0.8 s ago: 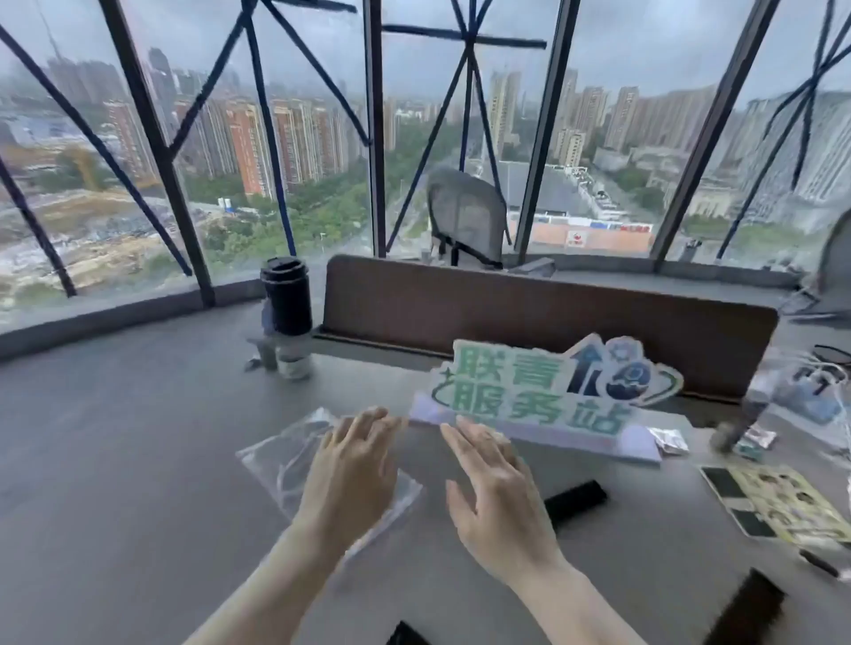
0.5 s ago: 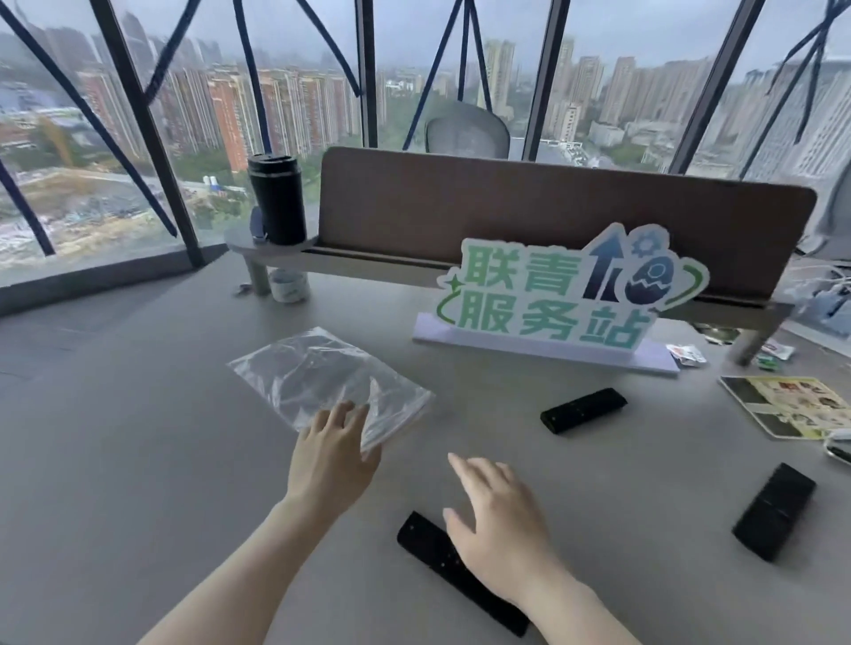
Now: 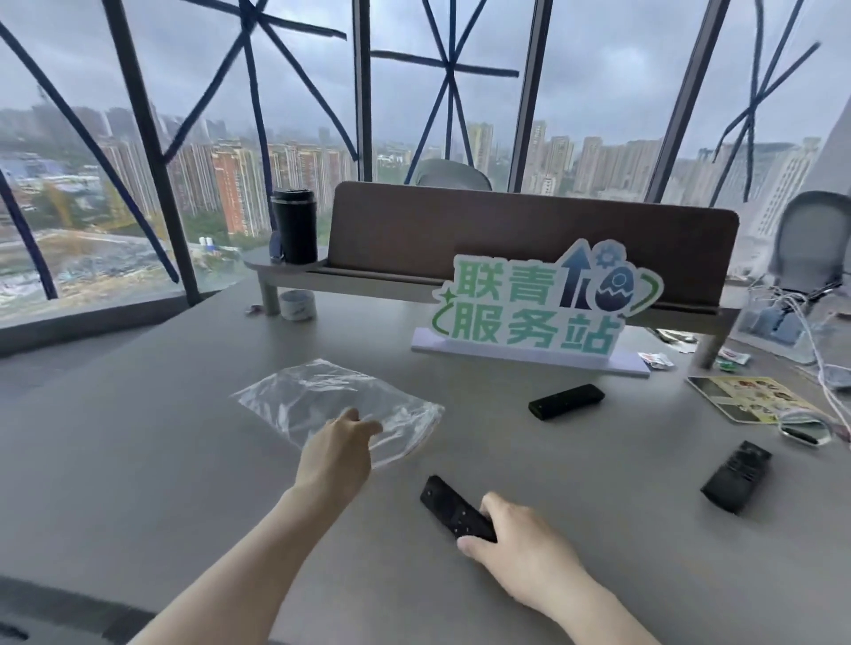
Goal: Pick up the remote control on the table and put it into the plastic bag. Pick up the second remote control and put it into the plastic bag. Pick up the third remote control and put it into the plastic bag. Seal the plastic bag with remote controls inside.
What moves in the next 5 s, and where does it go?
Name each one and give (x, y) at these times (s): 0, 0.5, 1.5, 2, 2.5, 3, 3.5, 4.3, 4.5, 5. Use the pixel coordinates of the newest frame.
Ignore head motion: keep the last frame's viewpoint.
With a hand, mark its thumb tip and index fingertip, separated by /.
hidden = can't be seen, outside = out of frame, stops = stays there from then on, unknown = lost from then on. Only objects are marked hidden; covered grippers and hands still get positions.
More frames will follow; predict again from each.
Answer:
clear plastic zip bag: (339, 410) (389, 412) (426, 428) (456, 418) (536, 461) (540, 473) (551, 419) (589, 465) (576, 467) (573, 458)
slim black remote control: (463, 516) (467, 467) (472, 438) hidden hidden hidden hidden hidden hidden hidden
slim black remote control: (566, 400) (566, 400) (565, 399) (625, 440) (577, 490) hidden hidden hidden hidden hidden
black remote with gray buttons: (737, 476) (737, 476) (737, 476) (737, 476) (737, 476) (727, 471) (741, 451) (616, 495) (601, 498) hidden
left hand: (358, 438)/(384, 421) (416, 420)/(416, 434) (458, 371)/(449, 391) (530, 364)/(519, 396) (599, 423)/(599, 423) (594, 457)/(606, 451) (606, 351)/(616, 371) (647, 442)/(635, 468) (621, 468)/(618, 457) (513, 456)/(527, 425)
right hand: (459, 537)/(485, 533) (467, 444)/(449, 443) (542, 389)/(563, 414) (642, 466)/(639, 477) (630, 483)/(617, 501) (735, 465)/(757, 503) (804, 484)/(806, 501) (743, 499)/(726, 490) (667, 483)/(668, 462) (694, 459)/(685, 456)

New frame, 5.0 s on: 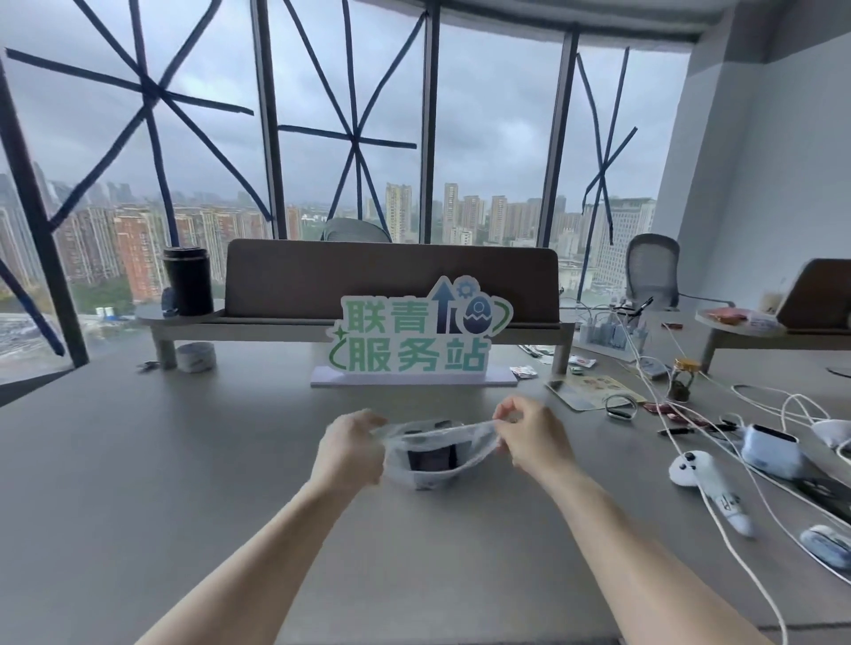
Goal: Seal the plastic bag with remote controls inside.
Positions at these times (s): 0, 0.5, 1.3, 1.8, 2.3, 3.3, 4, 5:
clear plastic zip bag: (432, 450) (404, 463) (436, 446) (442, 442) (438, 441) (383, 422) (318, 420) (213, 433)
left hand: (369, 447)/(384, 423) (358, 319)/(358, 312) (397, 327)/(396, 328) (417, 320)/(414, 324) (407, 324)/(408, 326) (320, 311)/(321, 317) (237, 308)/(239, 309) (122, 451)/(134, 458)
right hand: (502, 427)/(495, 425) (499, 326)/(506, 348) (437, 318)/(439, 306) (421, 322)/(431, 331) (412, 325)/(417, 337) (461, 332)/(463, 344) (401, 307)/(414, 322) (279, 421)/(276, 429)

